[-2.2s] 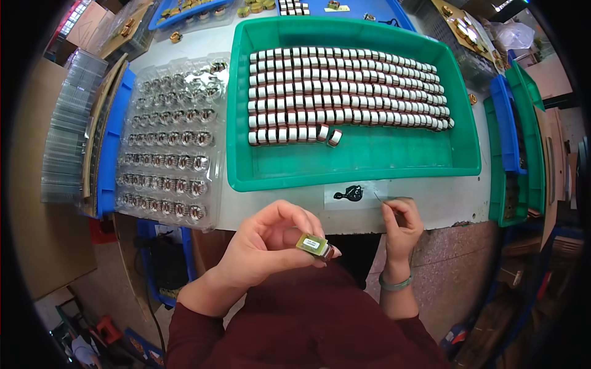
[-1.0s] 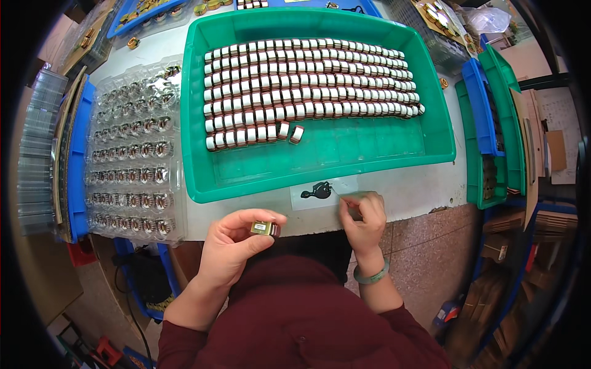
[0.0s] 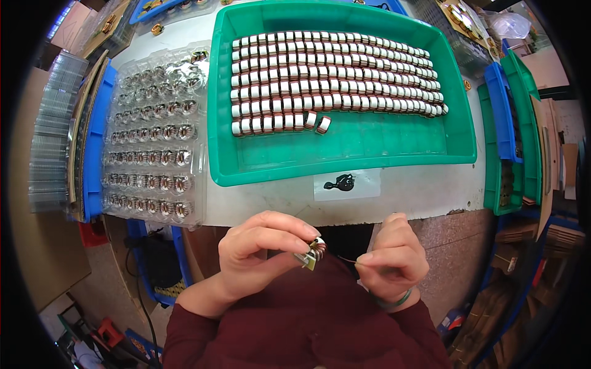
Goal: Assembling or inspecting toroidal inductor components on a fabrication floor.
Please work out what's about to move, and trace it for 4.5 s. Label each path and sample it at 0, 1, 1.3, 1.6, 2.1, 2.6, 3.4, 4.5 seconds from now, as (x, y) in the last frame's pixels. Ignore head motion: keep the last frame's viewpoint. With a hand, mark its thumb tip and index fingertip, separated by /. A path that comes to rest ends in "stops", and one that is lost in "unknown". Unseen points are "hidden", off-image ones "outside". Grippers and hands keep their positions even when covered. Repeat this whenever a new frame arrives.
thin copper wire applicator: (347, 260) (331, 270) (331, 270) (331, 270) (348, 220) (357, 191) hidden (330, 273)
left hand: (306, 260)/(306, 250) (308, 270)/(305, 268) unknown
right hand: (352, 257)/(359, 259) (338, 268)/(341, 269) (339, 268)/(343, 269) (340, 268)/(342, 269) (349, 257)/(355, 258) (366, 200)/(368, 199) unknown

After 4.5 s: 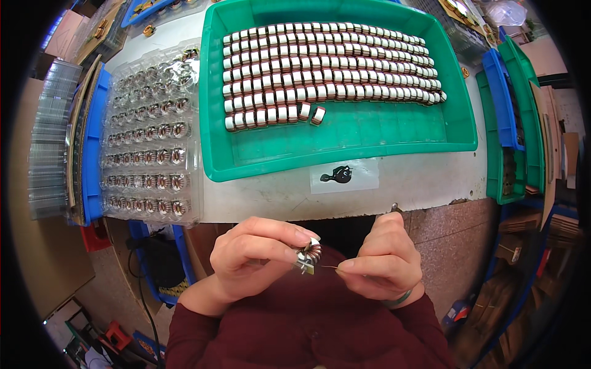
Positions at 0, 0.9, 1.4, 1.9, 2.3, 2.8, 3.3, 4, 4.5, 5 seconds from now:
toroidal inductor with white tape and green base: (309, 255) hidden hidden (309, 256) (309, 256) (306, 254) (302, 246) (296, 233) (294, 226) (284, 213)
thin copper wire applicator: (328, 267) hidden hidden (335, 259) (335, 259) (334, 264) (349, 235) (365, 201) (378, 186) (377, 185)

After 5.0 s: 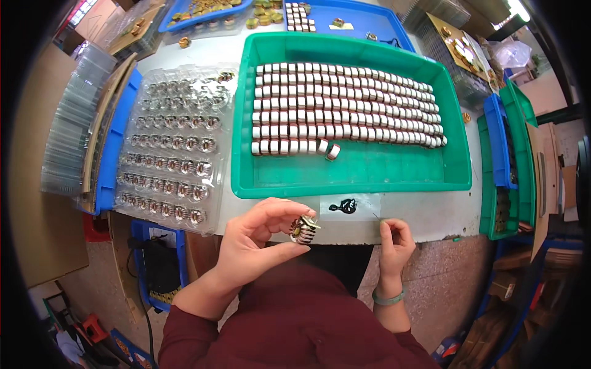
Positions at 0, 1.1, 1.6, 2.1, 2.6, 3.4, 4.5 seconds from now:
toroidal inductor with white tape and green base: (304, 230) (214, 75) stops
toroidal inductor with white tape and green base: (333, 151) (333, 151) (333, 151) (327, 165) (314, 192) (310, 249) (306, 240)
thin copper wire applicator: (379, 218) (378, 218) (384, 218) (402, 217) (419, 216) (415, 215) (359, 215)
left hand: (307, 251)/(307, 209) (216, 84)/(214, 69) (275, 99)/(280, 78) (333, 158)/(333, 148) (312, 206)/(323, 178) (303, 264)/(301, 238) (297, 251)/(297, 229)
right hand: (383, 226)/(383, 225) (383, 225)/(383, 226) (386, 227)/(387, 227) (401, 225)/(404, 223) (414, 222)/(417, 219) (412, 221)/(414, 218) (366, 224)/(368, 222)

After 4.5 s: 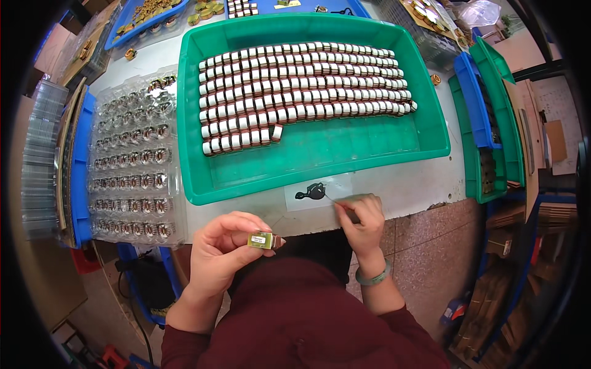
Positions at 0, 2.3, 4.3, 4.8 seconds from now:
toroidal inductor with white tape and green base: (266, 241) hidden (289, 279) (289, 279)

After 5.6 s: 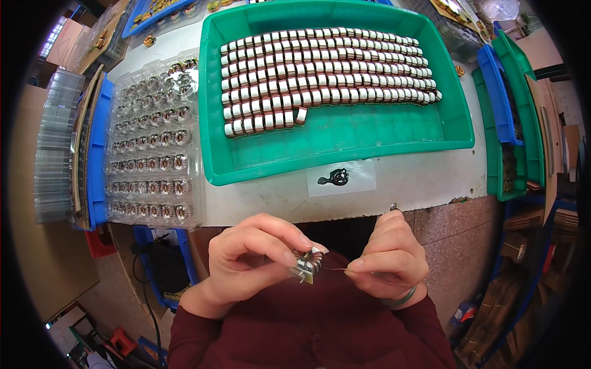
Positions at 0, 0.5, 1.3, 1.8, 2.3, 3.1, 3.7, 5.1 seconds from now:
toroidal inductor with white tape and green base: (308, 264) (312, 262) (312, 258) (309, 257) (304, 253) (296, 231) (302, 233) (328, 258)
thin copper wire applicator: (335, 269) (333, 268) (333, 265) (330, 265) (330, 263) (384, 198) (375, 196) hidden
left hand: (298, 272)/(290, 267) (304, 269)/(300, 273) (304, 267)/(303, 272) (302, 264)/(296, 263) (301, 267)/(281, 252) (285, 252)/(284, 216) (290, 249)/(300, 210) (309, 265)/(310, 268)
right hand: (343, 265)/(348, 265) (340, 267)/(345, 266) (341, 262)/(344, 262) (338, 261)/(341, 261) (339, 261)/(343, 258) (386, 206)/(379, 209) (375, 201)/(367, 201) (330, 261)/(331, 240)

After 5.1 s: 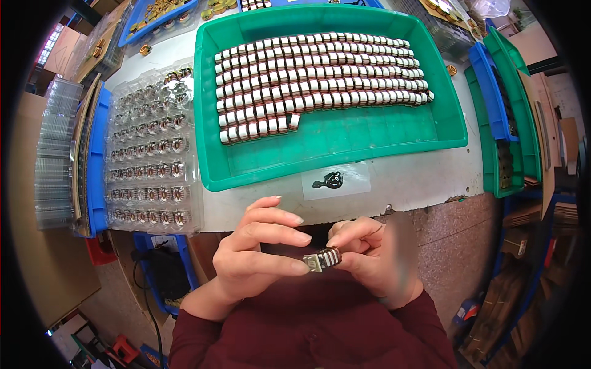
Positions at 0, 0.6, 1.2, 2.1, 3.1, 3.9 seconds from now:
toroidal inductor with white tape and green base: (323, 259) (316, 254) (290, 221) (155, 80) stops
left hand: (304, 267)/(306, 270) (312, 261)/(301, 252) (280, 214)/(276, 213) (158, 70)/(156, 72) (292, 126)/(293, 112) (289, 125)/(289, 116)
right hand: (326, 263)/(326, 242) (314, 261)/(324, 252) (304, 239)/(314, 234) (385, 190)/(382, 196) (391, 187)/(393, 185) (384, 189)/(382, 186)

